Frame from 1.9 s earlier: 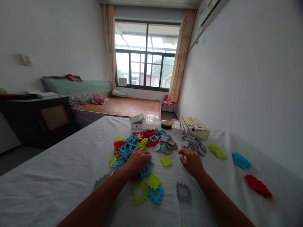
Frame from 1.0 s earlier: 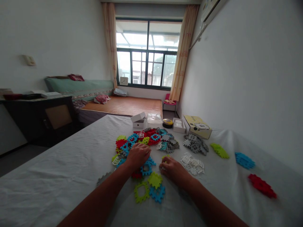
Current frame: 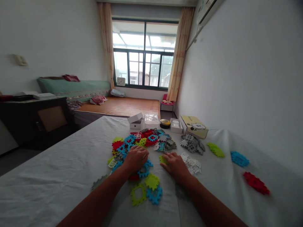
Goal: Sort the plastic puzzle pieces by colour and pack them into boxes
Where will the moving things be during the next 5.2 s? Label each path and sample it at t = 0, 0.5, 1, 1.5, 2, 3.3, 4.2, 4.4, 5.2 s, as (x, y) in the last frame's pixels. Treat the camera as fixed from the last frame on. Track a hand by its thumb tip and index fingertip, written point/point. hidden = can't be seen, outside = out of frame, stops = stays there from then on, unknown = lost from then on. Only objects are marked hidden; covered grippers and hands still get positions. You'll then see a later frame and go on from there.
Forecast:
solid lime square piece: (163, 160) (203, 143) hidden hidden hidden hidden hidden hidden hidden
solid lime square piece: (152, 182) (152, 182) (152, 182) (153, 171) (216, 148) hidden hidden hidden hidden
blue square puzzle piece: (154, 194) (154, 194) (154, 194) (154, 194) (154, 194) (204, 161) (217, 168) (245, 159) (252, 166)
left hand: (148, 155)/(148, 157) (148, 157)/(149, 158) (148, 156)/(149, 158) (148, 157)/(148, 158) (148, 157)/(149, 159) (148, 157)/(149, 159) (148, 158)/(149, 159) (149, 157)/(149, 160) (146, 148)/(145, 152)
right hand: (163, 163)/(162, 157) (200, 147)/(199, 143) (205, 146)/(204, 145) (155, 177)/(152, 179) (219, 143)/(219, 142) (203, 164)/(202, 157) (217, 171)/(218, 165) (241, 159)/(246, 158) (162, 178)/(158, 165)

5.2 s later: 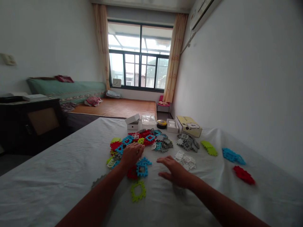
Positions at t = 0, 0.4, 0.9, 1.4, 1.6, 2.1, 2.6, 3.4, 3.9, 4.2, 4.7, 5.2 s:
blue square frame piece: (142, 170) (147, 169) (220, 148) (232, 152) hidden hidden hidden hidden hidden hidden hidden hidden
grey square frame piece: (178, 185) (178, 185) (178, 185) (178, 185) (178, 185) (178, 185) (177, 160) (183, 138) hidden hidden hidden hidden
red window puzzle piece: (133, 173) (133, 173) (133, 173) (133, 173) (133, 173) (150, 162) (151, 162) (151, 162) (151, 162) (151, 163) (150, 170) (150, 169)
lime square frame piece: (138, 190) (138, 190) (138, 190) (138, 190) (138, 190) (152, 175) (153, 178) stops
blue triangular piece: (144, 162) (144, 162) (144, 162) (144, 162) (144, 162) (158, 158) (156, 161) stops
heap of mixed-colour puzzle pieces: (137, 145) (137, 145) (137, 145) (137, 145) (134, 150) (141, 145) (142, 146) (142, 147) (141, 146) (139, 148) (136, 152) (135, 151)
left hand: (144, 147)/(144, 151) (143, 146)/(142, 150) (145, 149)/(144, 152) (138, 151)/(139, 148) (113, 192)/(123, 160) (142, 168)/(143, 154) (139, 143)/(140, 139) (125, 141)/(127, 140) (121, 142)/(121, 140) (125, 142)/(125, 140) (121, 140)/(123, 139) (121, 140)/(124, 141)
right hand: (160, 174)/(156, 162) (149, 180)/(143, 165) (216, 149)/(218, 146) (233, 150)/(232, 147) (216, 151)/(213, 146) (173, 171)/(172, 169) (181, 165)/(175, 155) (183, 143)/(182, 137) (163, 136)/(163, 134) (155, 142)/(156, 138) (154, 141)/(153, 138) (152, 172)/(153, 166)

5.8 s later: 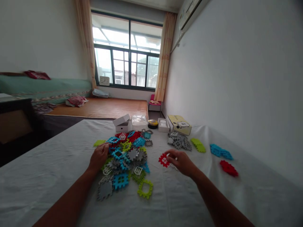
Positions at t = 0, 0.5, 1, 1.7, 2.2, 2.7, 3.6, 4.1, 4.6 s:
red window puzzle piece: (165, 160) (234, 170) (230, 170) hidden hidden hidden hidden hidden hidden
lime square frame piece: (145, 189) (145, 189) (145, 189) (146, 185) (174, 162) (204, 149) hidden hidden hidden
lime window puzzle piece: (139, 177) (139, 177) (139, 177) (139, 177) (139, 177) (139, 177) (142, 174) (153, 173) (201, 147)
right hand: (168, 158)/(165, 157) (240, 166)/(236, 166) (225, 168)/(229, 162) (146, 194)/(146, 176) (179, 157)/(176, 160) (203, 144)/(202, 143) (148, 172)/(146, 171) (156, 163)/(156, 164) (206, 143)/(205, 143)

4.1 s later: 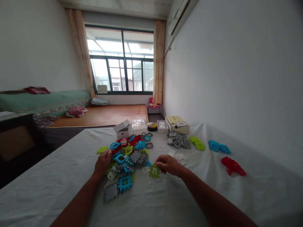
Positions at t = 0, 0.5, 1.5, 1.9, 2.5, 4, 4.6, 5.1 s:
lime window puzzle piece: (155, 171) (199, 143) (199, 146) (199, 146) (199, 146) hidden hidden hidden
small white lattice piece: (146, 170) (146, 170) (145, 170) (145, 171) (171, 152) hidden hidden hidden
solid grey square piece: (136, 156) (136, 156) (136, 156) (136, 156) (136, 156) (147, 159) (171, 139) (182, 141)
solid grey square piece: (111, 192) (111, 192) (111, 192) (111, 192) (111, 192) (138, 172) stops
left hand: (111, 150)/(114, 151) (112, 150)/(114, 151) (113, 152)/(116, 151) (114, 152)/(116, 151) (114, 153)/(116, 152) (139, 163)/(141, 161) (137, 162)/(142, 160) (135, 162)/(141, 161)
right hand: (157, 162)/(158, 163) (203, 138)/(202, 139) (149, 172)/(148, 172) (146, 176)/(147, 174) (169, 150)/(167, 150) (149, 161)/(149, 158) (175, 138)/(176, 138) (185, 142)/(185, 139)

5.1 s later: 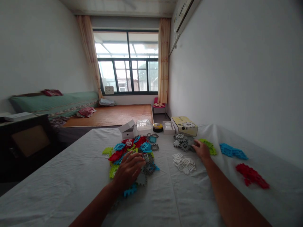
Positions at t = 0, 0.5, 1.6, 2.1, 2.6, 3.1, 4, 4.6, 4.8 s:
grey triangular piece: hidden hidden (172, 142) (190, 145) hidden hidden hidden hidden hidden
small grey puzzle piece: hidden hidden hidden hidden hidden (152, 160) (188, 144) hidden hidden
left hand: (140, 166)/(146, 165) (148, 178)/(151, 176) (142, 167)/(146, 165) (141, 166)/(145, 164) (140, 166)/(143, 163) (140, 168)/(144, 167) (141, 167)/(147, 165) stops
right hand: (193, 145)/(193, 142) (159, 163)/(156, 157) (177, 143)/(175, 144) (194, 144)/(191, 141) (180, 147)/(177, 142) (160, 162)/(155, 161) (190, 143)/(192, 144) (175, 160)/(172, 156) (178, 169)/(175, 164)

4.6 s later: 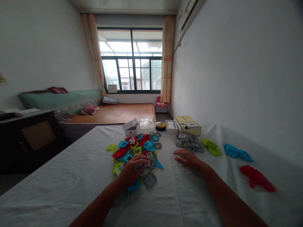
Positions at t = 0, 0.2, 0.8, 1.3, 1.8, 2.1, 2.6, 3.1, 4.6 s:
solid grey square piece: (150, 180) (150, 180) (150, 180) (153, 168) (182, 143) (184, 145) hidden hidden hidden
grey puzzle piece: hidden hidden hidden hidden hidden hidden (153, 164) (152, 165) (182, 149)
left hand: (145, 165)/(150, 164) (145, 165)/(149, 164) (152, 192)/(154, 177) (151, 169)/(151, 171) (144, 161)/(147, 157) (142, 160)/(145, 157) (148, 172)/(152, 169) (149, 174)/(149, 176) (140, 167)/(139, 158)
right hand: (178, 158)/(175, 154) (181, 168)/(178, 163) (175, 159)/(173, 159) (154, 178)/(151, 170) (185, 144)/(185, 144) (186, 143)/(187, 144) (163, 157)/(164, 159) (156, 178)/(151, 169) (186, 147)/(182, 144)

